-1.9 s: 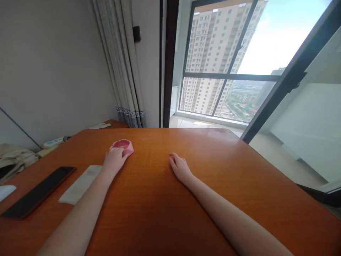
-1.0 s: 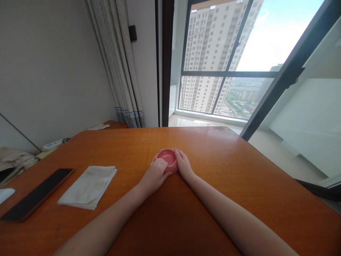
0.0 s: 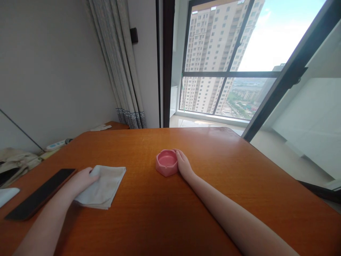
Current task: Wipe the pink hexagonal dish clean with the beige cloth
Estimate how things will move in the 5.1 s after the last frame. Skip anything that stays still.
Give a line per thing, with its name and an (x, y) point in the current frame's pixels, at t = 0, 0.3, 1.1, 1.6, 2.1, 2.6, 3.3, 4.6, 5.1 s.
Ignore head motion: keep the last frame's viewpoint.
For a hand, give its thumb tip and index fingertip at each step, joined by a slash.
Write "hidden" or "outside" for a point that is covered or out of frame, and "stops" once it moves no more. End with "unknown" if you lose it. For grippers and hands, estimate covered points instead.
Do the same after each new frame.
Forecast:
pink hexagonal dish: (167, 163) (167, 163) (165, 158) (158, 158) stops
beige cloth: (103, 186) (140, 185) (171, 163) (164, 164) (165, 163) (166, 164) (167, 164) (164, 167) (163, 168)
left hand: (104, 173)/(101, 172) (140, 171)/(142, 169) (160, 162)/(159, 154) (158, 162)/(156, 156) (157, 162)/(152, 151) (159, 161)/(152, 150) (158, 162)/(146, 150) (157, 163)/(152, 149) (158, 163)/(155, 155)
right hand: (178, 151)/(173, 150) (166, 160)/(163, 149) (173, 173)/(169, 170) (164, 172)/(162, 174) (166, 171)/(164, 174) (167, 170)/(167, 172) stops

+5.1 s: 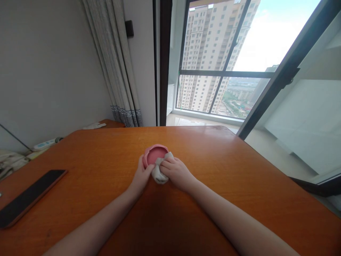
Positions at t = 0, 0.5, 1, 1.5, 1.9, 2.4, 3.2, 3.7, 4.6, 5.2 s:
left hand: (154, 163)/(151, 154) (155, 163)/(148, 151) (154, 161)/(147, 149) (154, 162)/(144, 148) (154, 163)/(148, 147) (152, 161)/(148, 150) (155, 159)/(150, 150) (156, 160)/(153, 151) (153, 162)/(146, 150) (152, 162)/(147, 150)

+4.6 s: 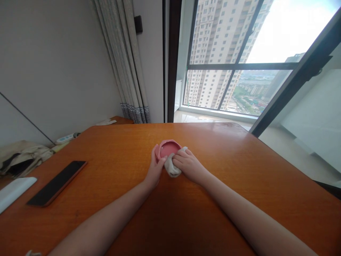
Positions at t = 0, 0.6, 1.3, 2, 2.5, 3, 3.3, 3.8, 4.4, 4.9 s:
pink hexagonal dish: (169, 151) (167, 151) (168, 151) (167, 152) (162, 151) (169, 153) (165, 153) (167, 155) stops
left hand: (165, 156)/(158, 145) (165, 156)/(159, 145) (166, 158)/(159, 146) (167, 157)/(164, 150) (163, 155)/(159, 152) (163, 151)/(166, 153) (163, 153)/(161, 150) (163, 152)/(160, 147) (161, 150)/(156, 147) (160, 149)/(161, 146)
right hand: (174, 164)/(175, 165) (175, 162)/(174, 162) (175, 166)/(175, 166) (176, 165)/(173, 163) (173, 171)/(166, 158) (173, 162)/(172, 163) (173, 166)/(169, 162) (178, 163)/(175, 163) stops

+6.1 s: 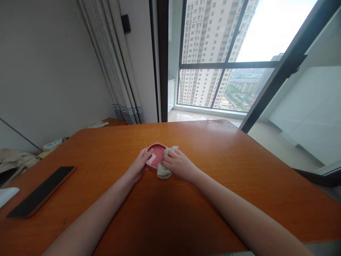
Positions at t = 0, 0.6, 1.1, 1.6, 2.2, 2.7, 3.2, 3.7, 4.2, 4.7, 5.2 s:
pink hexagonal dish: (157, 156) (156, 157) (158, 158) (162, 159) (161, 159) (161, 161) (161, 162) (162, 161) (161, 162) (163, 159) (159, 154)
beige cloth: (165, 166) (164, 167) (174, 156) (179, 152) (176, 154) (176, 153) (176, 154) (176, 155) (175, 153) (177, 151) (170, 165)
right hand: (165, 164)/(165, 165) (164, 166)/(164, 168) (170, 152)/(166, 146) (172, 152)/(169, 144) (170, 151)/(167, 149) (171, 150)/(166, 149) (170, 151)/(166, 148) (170, 151)/(167, 149) (169, 153)/(167, 148) (171, 151)/(167, 149) (170, 151)/(164, 151)

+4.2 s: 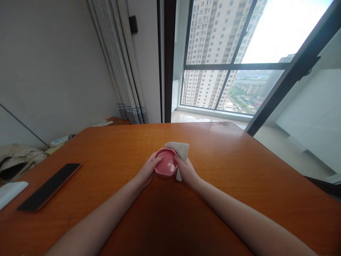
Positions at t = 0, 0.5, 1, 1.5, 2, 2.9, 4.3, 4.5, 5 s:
pink hexagonal dish: (166, 163) (168, 160) (163, 154) (164, 155) (161, 156) (162, 160) (204, 143) (210, 144) (212, 145)
beige cloth: (181, 154) (182, 152) (174, 166) (176, 165) (173, 167) (177, 161) (174, 168) stops
left hand: (162, 155)/(164, 151) (163, 154)/(163, 151) (160, 154)/(159, 151) (160, 154)/(158, 149) (155, 153)/(156, 147) (154, 152)/(155, 150) (174, 180)/(176, 172) (175, 192)/(179, 175) (170, 184)/(172, 183)
right hand: (174, 154)/(172, 148) (176, 152)/(172, 149) (174, 151)/(169, 151) (176, 151)/(170, 151) (174, 152)/(168, 153) (173, 153)/(169, 153) (211, 137)/(208, 135) (219, 138)/(216, 137) unknown

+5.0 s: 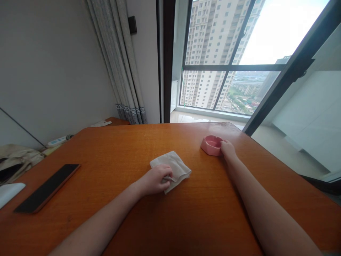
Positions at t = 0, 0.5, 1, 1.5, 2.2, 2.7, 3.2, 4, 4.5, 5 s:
beige cloth: (173, 169) (172, 168) (172, 169) (160, 159) (165, 157) (166, 156) (166, 155) (166, 156) (164, 156) (162, 155)
left hand: (170, 184)/(172, 183) (172, 189)/(171, 186) (168, 176)/(169, 175) (138, 148)/(137, 147) (146, 155)/(143, 150) (146, 158)/(144, 154) (143, 155)/(144, 153) (157, 159)/(157, 152) (145, 153)/(141, 145) (139, 155)/(138, 144)

